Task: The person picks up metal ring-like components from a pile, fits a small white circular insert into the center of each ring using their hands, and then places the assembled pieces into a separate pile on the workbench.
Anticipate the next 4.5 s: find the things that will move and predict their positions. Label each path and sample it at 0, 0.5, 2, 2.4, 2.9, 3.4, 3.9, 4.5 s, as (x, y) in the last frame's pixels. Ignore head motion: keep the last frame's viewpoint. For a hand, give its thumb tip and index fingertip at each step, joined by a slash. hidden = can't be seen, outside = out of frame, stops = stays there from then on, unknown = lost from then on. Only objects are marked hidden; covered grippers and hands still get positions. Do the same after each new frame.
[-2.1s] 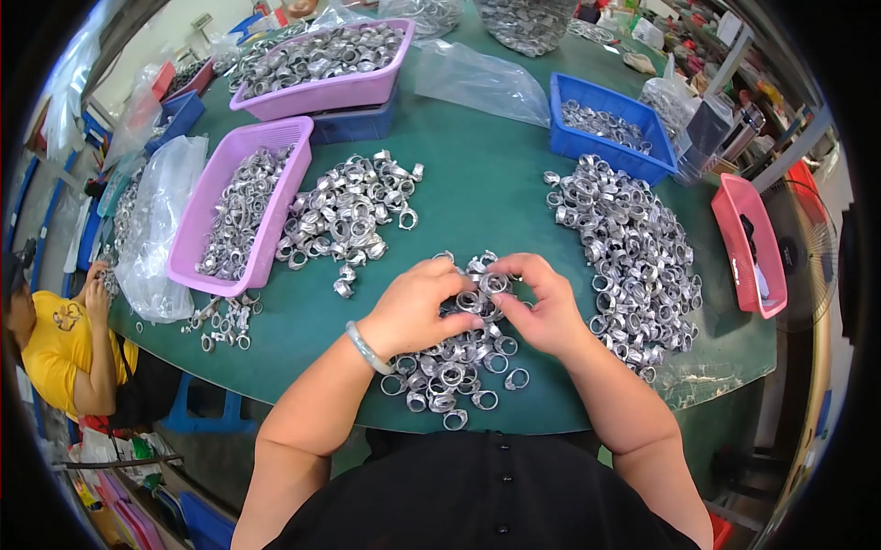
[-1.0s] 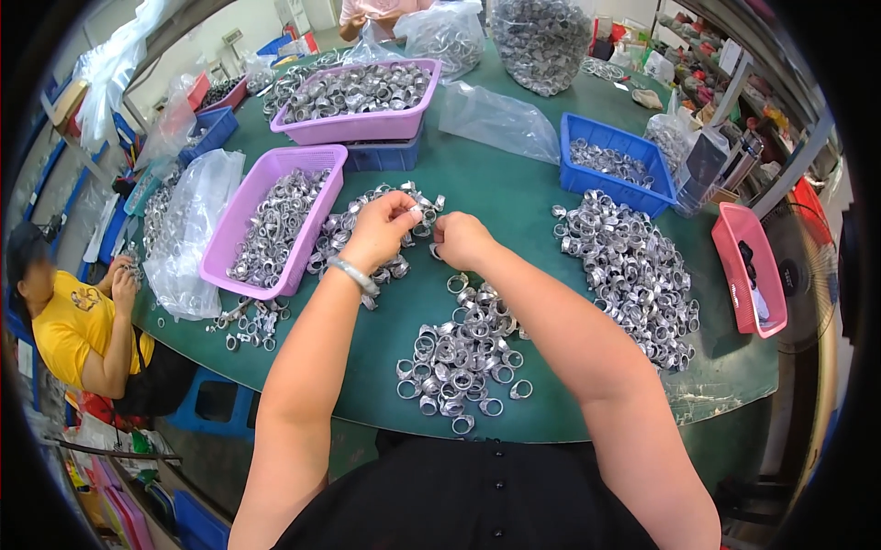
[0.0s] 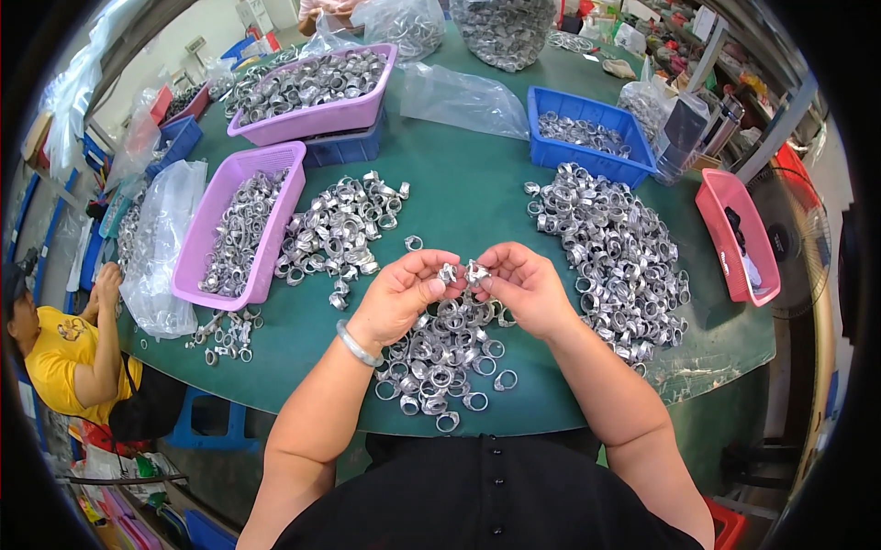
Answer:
silver metal ring: (476, 272) (477, 280) (471, 281) (492, 254) hidden hidden hidden hidden
left hand: (442, 282)/(455, 258) (426, 274)/(449, 256) (426, 282)/(454, 263) (435, 269)/(446, 250) (444, 262)/(447, 252) (419, 270)/(425, 248) (331, 385)/(303, 356) (333, 389)/(306, 360)
right hand: (484, 282)/(478, 264) (481, 299)/(490, 287) (480, 301)/(484, 264) (494, 273)/(498, 244) (483, 260)/(476, 252) (671, 193)/(663, 175) (690, 125)/(672, 105) (691, 151)/(661, 115)

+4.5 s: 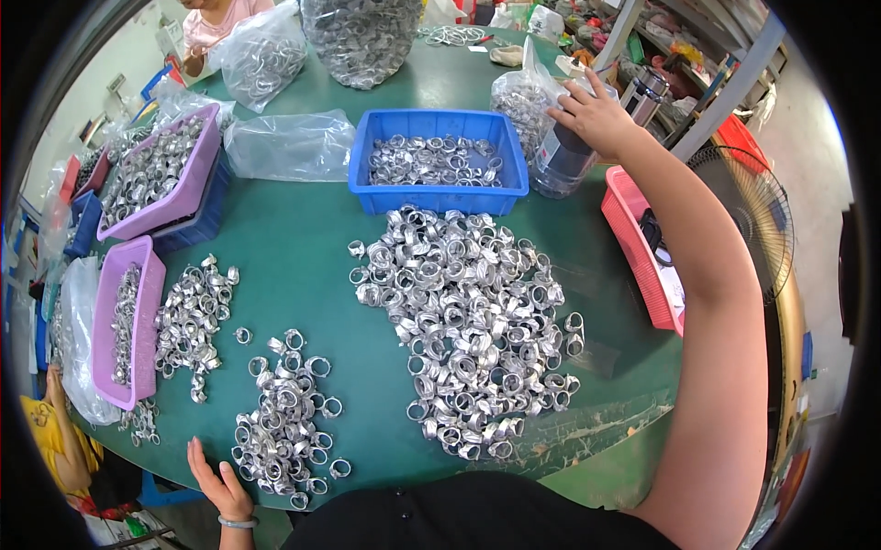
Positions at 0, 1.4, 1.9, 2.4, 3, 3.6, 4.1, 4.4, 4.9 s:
right hand: (600, 150)/(555, 109) (596, 136)/(560, 110) (594, 138)/(560, 111) (602, 147)/(553, 105) (590, 158)/(586, 141) (552, 180)/(559, 170) stops

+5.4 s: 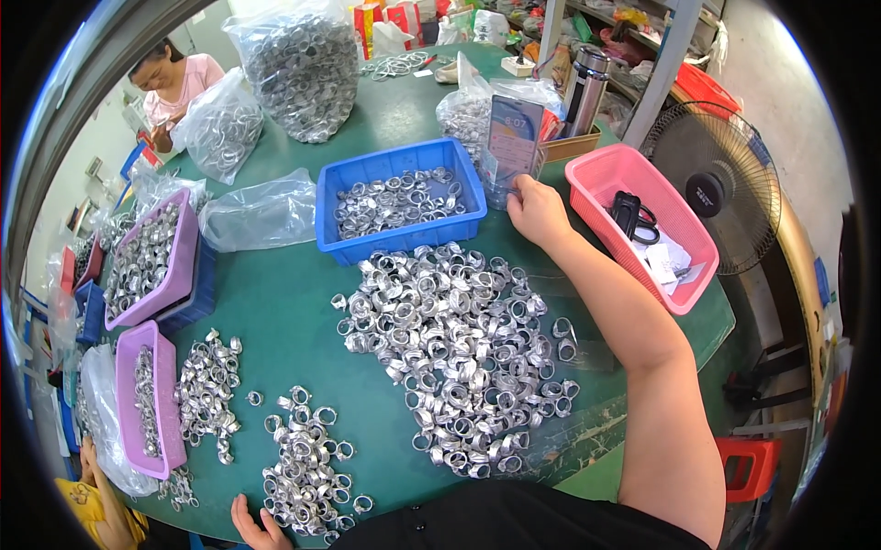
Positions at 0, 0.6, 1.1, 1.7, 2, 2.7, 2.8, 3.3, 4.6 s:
right hand: (512, 195)/(516, 188) (516, 196)/(521, 188) (521, 202)/(523, 185) (516, 216)/(514, 200) (499, 237)/(506, 239) unknown

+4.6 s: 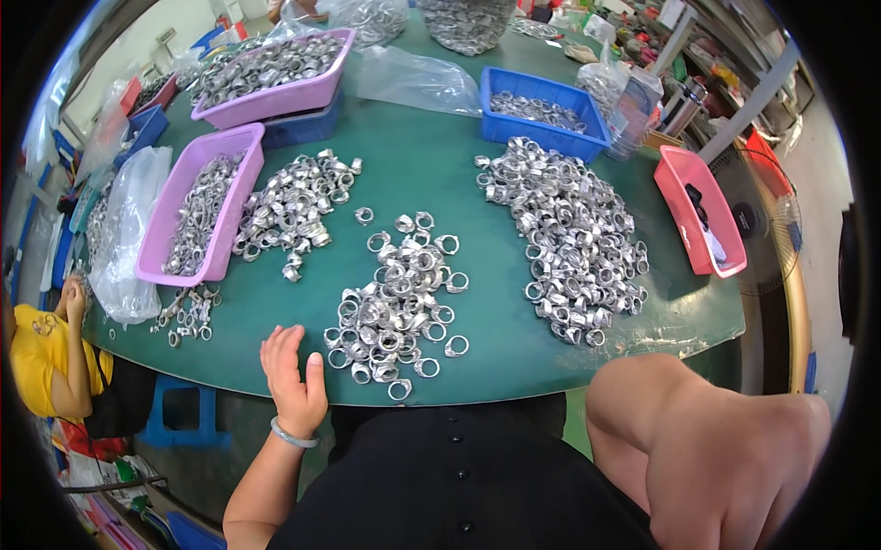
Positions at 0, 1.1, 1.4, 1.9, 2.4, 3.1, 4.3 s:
silver metal ring: hidden (330, 235) (337, 243) (354, 249) (362, 253) (368, 261) hidden
silver metal ring: (363, 216) (369, 210) (378, 226) (385, 242) (384, 248) (389, 250) hidden
left hand: (312, 358)/(300, 330) (333, 250)/(322, 237) (350, 256)/(336, 241) (362, 271)/(349, 215) (364, 275)/(349, 208) (369, 278)/(368, 230) (331, 235)/(328, 222)

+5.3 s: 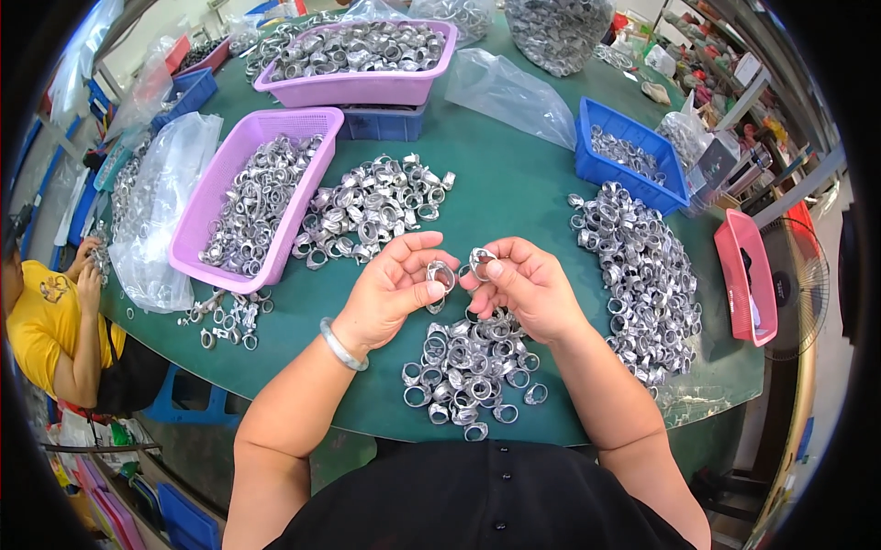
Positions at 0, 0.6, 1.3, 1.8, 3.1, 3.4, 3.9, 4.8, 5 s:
silver metal ring: (482, 263) (481, 268) (469, 303) hidden hidden hidden hidden hidden hidden
silver metal ring: hidden hidden hidden hidden hidden hidden (406, 266) (431, 276) (430, 281)
silver metal ring: hidden hidden hidden hidden hidden hidden (446, 255) (467, 280) (468, 278)
left hand: (438, 282)/(441, 239) (435, 287)/(449, 246) (437, 285)/(440, 233) (436, 278)/(437, 236) (386, 286)/(362, 266) (386, 298)/(370, 269) (408, 264)/(415, 261) (441, 291)/(431, 267) (449, 298)/(435, 269)
right hand: (492, 261)/(479, 258) (494, 266)/(479, 261) (475, 302)/(472, 287) (478, 286)/(480, 249) (463, 273)/(446, 266) (402, 280)/(389, 263) (444, 273)/(441, 248) (469, 296)/(471, 262) (468, 294)/(471, 264)

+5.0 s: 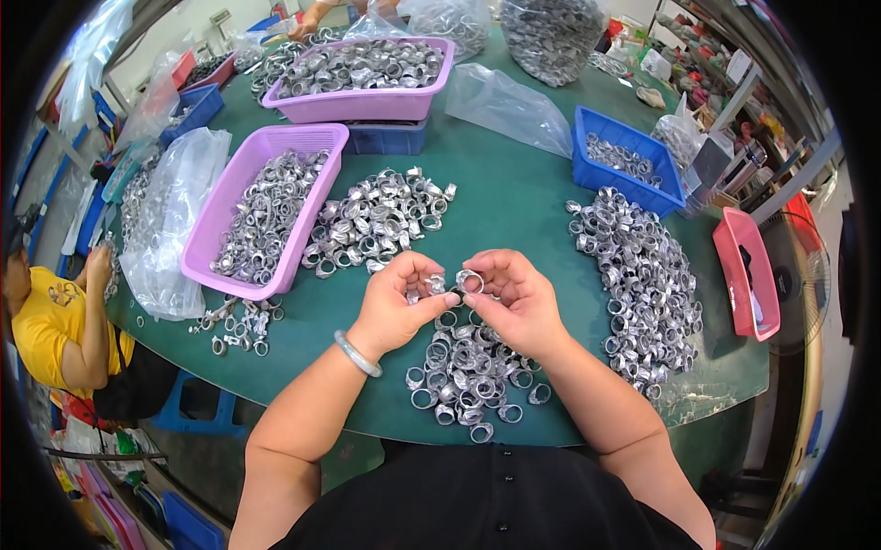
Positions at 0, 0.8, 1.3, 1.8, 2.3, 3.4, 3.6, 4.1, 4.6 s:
silver metal ring: (434, 286) (434, 289) (432, 291) (434, 291) (442, 298) (456, 300) (454, 296) (437, 299) (421, 302)
left hand: (453, 302)/(438, 274) (445, 293)/(425, 284) (445, 293)/(419, 290) (446, 294)/(421, 291) (455, 302)/(431, 294) (469, 320)/(451, 298) (457, 306)/(458, 291) (459, 304)/(459, 299) (428, 272)/(440, 273)

